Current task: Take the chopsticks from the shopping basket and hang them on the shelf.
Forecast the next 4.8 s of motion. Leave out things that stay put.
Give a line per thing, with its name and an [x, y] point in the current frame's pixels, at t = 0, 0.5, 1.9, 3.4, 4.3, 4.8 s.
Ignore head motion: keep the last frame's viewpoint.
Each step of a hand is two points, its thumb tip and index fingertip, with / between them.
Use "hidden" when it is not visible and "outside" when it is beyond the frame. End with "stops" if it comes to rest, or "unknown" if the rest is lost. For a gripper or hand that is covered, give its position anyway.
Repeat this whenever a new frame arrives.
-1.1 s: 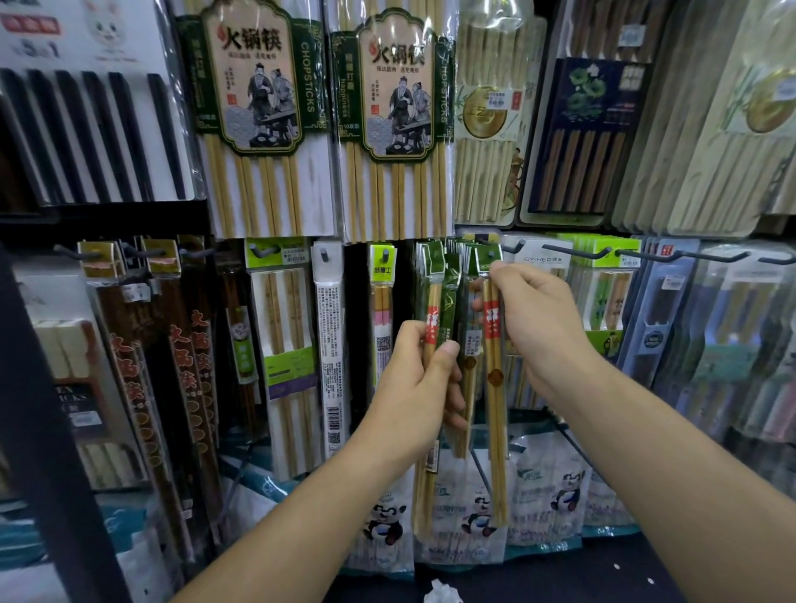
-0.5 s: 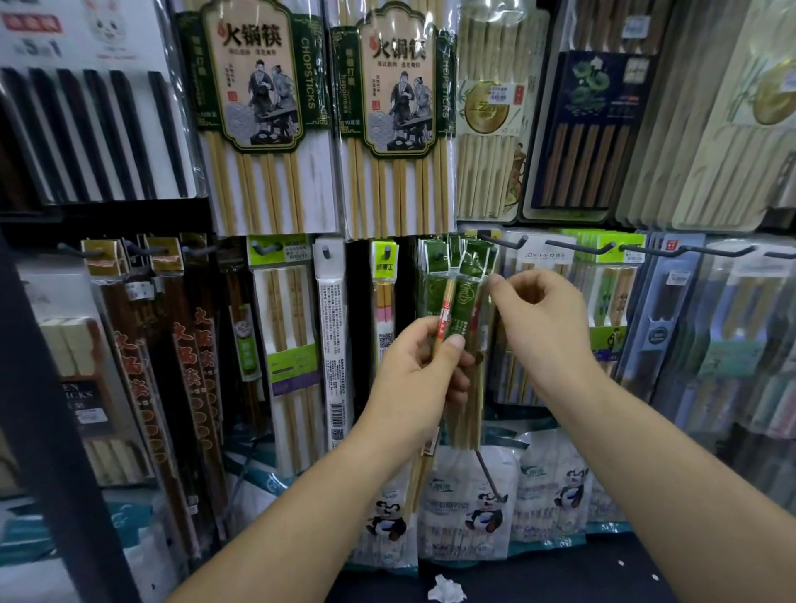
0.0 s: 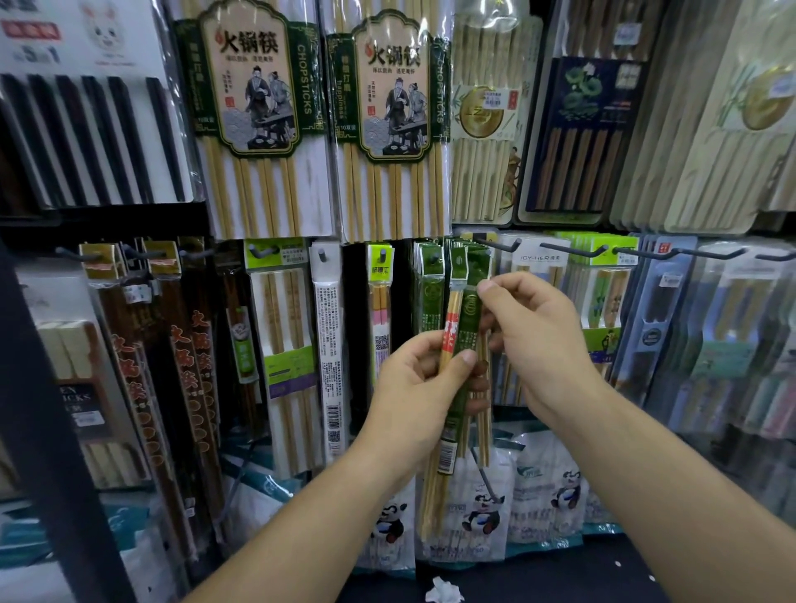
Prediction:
bamboo chopstick pack with green top and red label: [461, 370] [479, 365] hidden hidden hidden hidden
bamboo chopstick pack with green top and red label: [443, 383] [420, 378] [477, 376] [467, 348] stops
left hand: [469, 355]/[474, 343] [444, 348]/[449, 340] [483, 337]/[489, 326] [466, 303]/[442, 300] [432, 309]/[412, 296] [434, 332]/[426, 321]
right hand: [482, 285]/[478, 295] [493, 253]/[488, 276] [496, 252]/[489, 279] [473, 301]/[446, 308] [439, 320]/[439, 296] [435, 334]/[440, 307]

